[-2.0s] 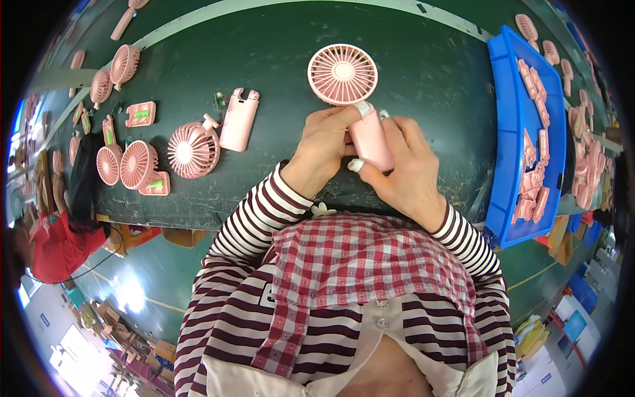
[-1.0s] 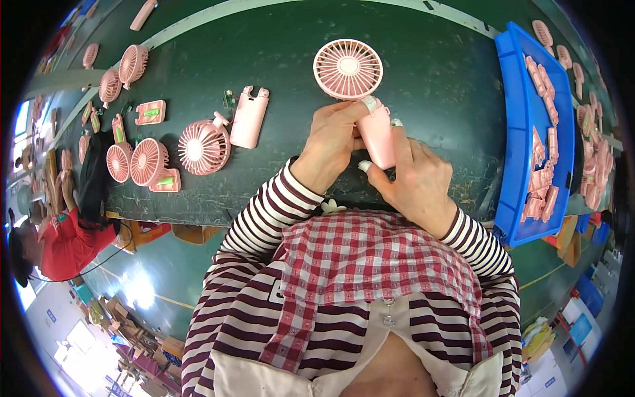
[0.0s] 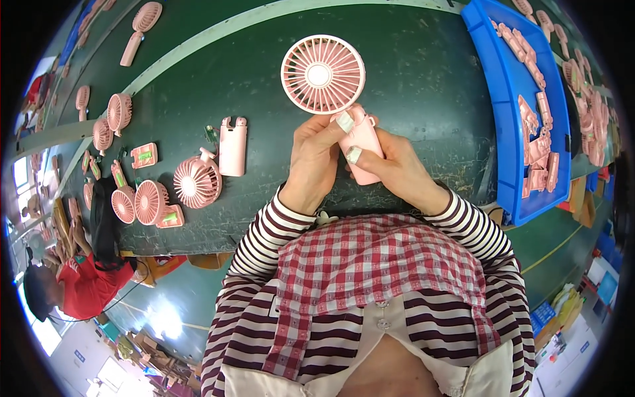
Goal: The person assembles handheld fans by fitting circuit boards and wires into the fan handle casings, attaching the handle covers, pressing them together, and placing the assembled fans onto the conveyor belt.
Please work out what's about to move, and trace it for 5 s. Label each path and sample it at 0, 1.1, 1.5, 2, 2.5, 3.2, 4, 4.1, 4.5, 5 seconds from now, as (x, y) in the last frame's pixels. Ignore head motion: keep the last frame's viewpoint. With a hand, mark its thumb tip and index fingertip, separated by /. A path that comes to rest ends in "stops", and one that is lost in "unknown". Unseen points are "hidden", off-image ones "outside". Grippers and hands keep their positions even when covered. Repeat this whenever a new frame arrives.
pink handheld fan: (336, 103) (332, 97) (328, 89) (330, 80) (332, 91) (348, 77) (324, 87) (329, 86) (355, 111) (383, 169)
pink handle cover: (361, 146) (356, 137) (353, 132) (362, 122) (368, 130) (379, 128) (368, 122) (370, 125) (375, 161) (383, 212)
left hand: (343, 113)/(358, 107) (352, 125)/(354, 99) (343, 117)/(351, 94) (328, 96)/(346, 86) (337, 104)/(352, 92) (346, 111)/(357, 86) (339, 101)/(358, 78) (342, 105)/(359, 80) (362, 149)/(367, 124) (382, 212)/(395, 186)
right hand: (353, 153)/(350, 147) (353, 146)/(350, 131) (349, 132)/(340, 124) (351, 114)/(347, 109) (359, 121)/(362, 116) (382, 101)/(353, 113) (358, 117)/(358, 103) (357, 115)/(355, 104) (390, 61)/(390, 65) (370, 88)/(377, 111)

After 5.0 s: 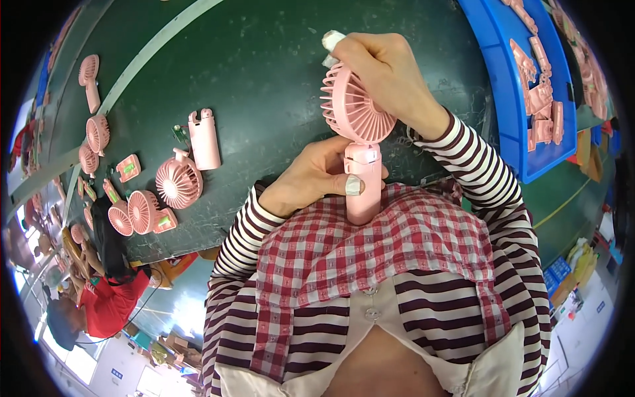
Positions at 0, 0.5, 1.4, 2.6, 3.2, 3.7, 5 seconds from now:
pink handheld fan: (361, 134) (351, 116) (284, 79) (311, 68) (309, 66) (310, 67) (312, 73)
pink handle cover: (365, 185) (363, 167) (368, 53) (384, 61) stops
small circuit board with wires: hidden hidden (301, 90) (319, 86) (317, 80) (316, 81) (323, 89)
left hand: (366, 184)/(380, 151) (360, 159)/(364, 126) (298, 98)/(311, 85) (326, 113)/(328, 86) (294, 82)/(316, 82) (293, 83)/(316, 84) (319, 93)/(331, 92)
right hand: (331, 48)/(346, 71) (353, 46)/(354, 40) (358, 61)/(375, 37) (343, 89)/(334, 77) (338, 80)/(331, 72) (338, 83)/(329, 74) (344, 98)/(335, 86)

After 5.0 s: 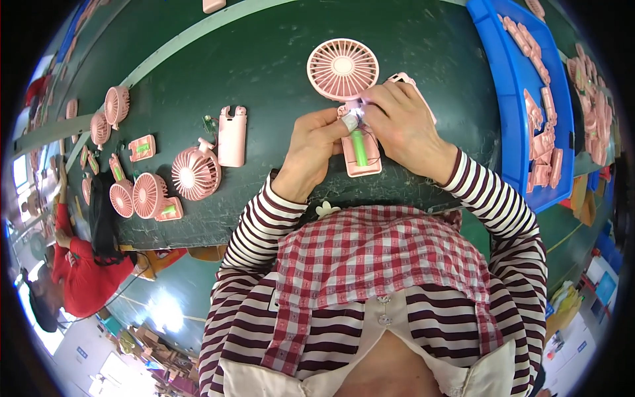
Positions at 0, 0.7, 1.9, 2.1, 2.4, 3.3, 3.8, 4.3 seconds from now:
pink handheld fan: (348, 95) (349, 99) (349, 98) (347, 97) (347, 97) (327, 84) (321, 79) (336, 92)
small circuit board with wires: (356, 112) (355, 117) (354, 116) (352, 115) (351, 112) (342, 104) (338, 98) (347, 108)
left hand: (352, 115)/(361, 116) (350, 118)/(360, 119) (350, 126)/(359, 118) (349, 123)/(358, 116) (347, 118)/(357, 111) (340, 99)/(350, 93) (334, 95)/(342, 85) (344, 110)/(352, 101)
right hand: (374, 124)/(369, 112) (370, 128)/(372, 118) (370, 125)/(370, 117) (369, 124)/(369, 116) (367, 124)/(369, 115) (372, 122)/(373, 94) (357, 166)/(360, 112) (413, 125)/(420, 97)

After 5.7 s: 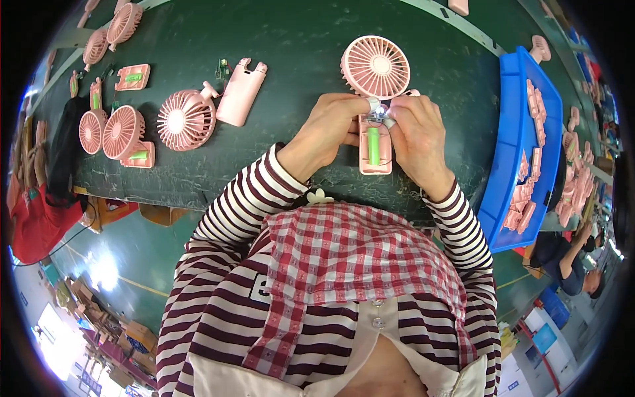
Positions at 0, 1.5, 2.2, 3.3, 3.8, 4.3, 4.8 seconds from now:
pink handheld fan: (376, 94) (373, 93) (373, 92) (376, 97) (376, 99) (358, 75) (368, 86)
small circuit board with wires: (376, 113) (380, 108) (377, 109) (378, 116) (376, 116) (366, 98) (374, 105)
left hand: (368, 101)/(379, 110) (363, 100)/(375, 107) (364, 97)/(374, 106) (376, 116)/(381, 116) (374, 115)/(380, 118) (365, 96)/(373, 89) (371, 103)/(379, 99)
right hand: (390, 122)/(392, 112) (399, 116)/(400, 108) (396, 118)/(397, 109) (393, 130)/(395, 120) (388, 129)/(392, 121) (373, 146)/(387, 115) (376, 149)/(386, 118)

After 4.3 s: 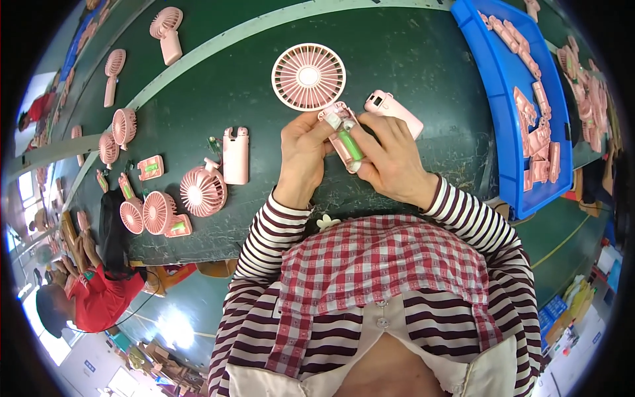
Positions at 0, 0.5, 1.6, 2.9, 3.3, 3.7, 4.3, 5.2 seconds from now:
pink handheld fan: (320, 102) (355, 104) (237, 150) (245, 135) (305, 112) (319, 103) (313, 104) outside
pink handle cover: (396, 112) (396, 112) (370, 143) (342, 143) (351, 145) (353, 141) (351, 139) outside
small circuit board with wires: (336, 118) (347, 121) (350, 122) hidden hidden hidden hidden hidden
left hand: (333, 118)/(340, 107) (343, 120)/(351, 113) (339, 113)/(354, 118) (347, 111)/(358, 115) (346, 112)/(355, 112) (344, 112)/(355, 108) (359, 127)/(359, 105) (352, 106)/(354, 96)
right hand: (357, 160)/(356, 127) (363, 160)/(359, 129) (387, 158)/(389, 118) (363, 160)/(373, 122) (361, 150)/(364, 158) (358, 153)/(359, 153) (361, 148)/(359, 131) outside

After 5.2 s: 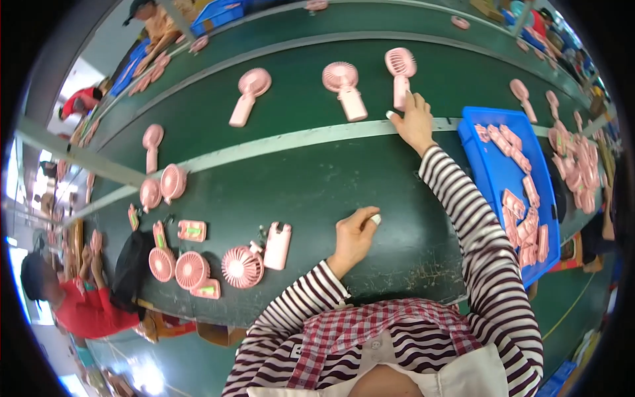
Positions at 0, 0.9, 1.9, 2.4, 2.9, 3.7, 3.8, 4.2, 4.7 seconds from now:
pink handheld fan: (401, 76) (436, 116) stops
pink handle cover: (401, 93) (437, 119) stops
pink round fan head: (242, 266) (242, 266) (268, 255) (390, 225) (415, 208) (408, 216) (407, 216) (406, 217) (377, 214)
pink handle casing with battery: (277, 246) (277, 246) (277, 246) (277, 246) (334, 217) (325, 241) (326, 242) (321, 250) (353, 262)
small circuit board with wires: (263, 232) (263, 232) (263, 210) (354, 202) (354, 202) (356, 222) (357, 222) (352, 247) (373, 268)
left hand: (371, 218)/(374, 210) (210, 256)/(193, 246) (244, 249)/(270, 233) (374, 248)/(384, 238) (333, 227)/(327, 203) (332, 242)/(338, 229) (333, 243)/(338, 230) (329, 238)/(333, 234) (361, 267)/(367, 246)
right hand: (391, 115)/(405, 93) (381, 168)/(387, 149) (371, 191)/(375, 164) (396, 242)/(403, 211) (427, 213)/(426, 194) (426, 221)/(436, 197) (411, 226)/(428, 194) (416, 211)/(420, 182) (377, 183)/(366, 182)

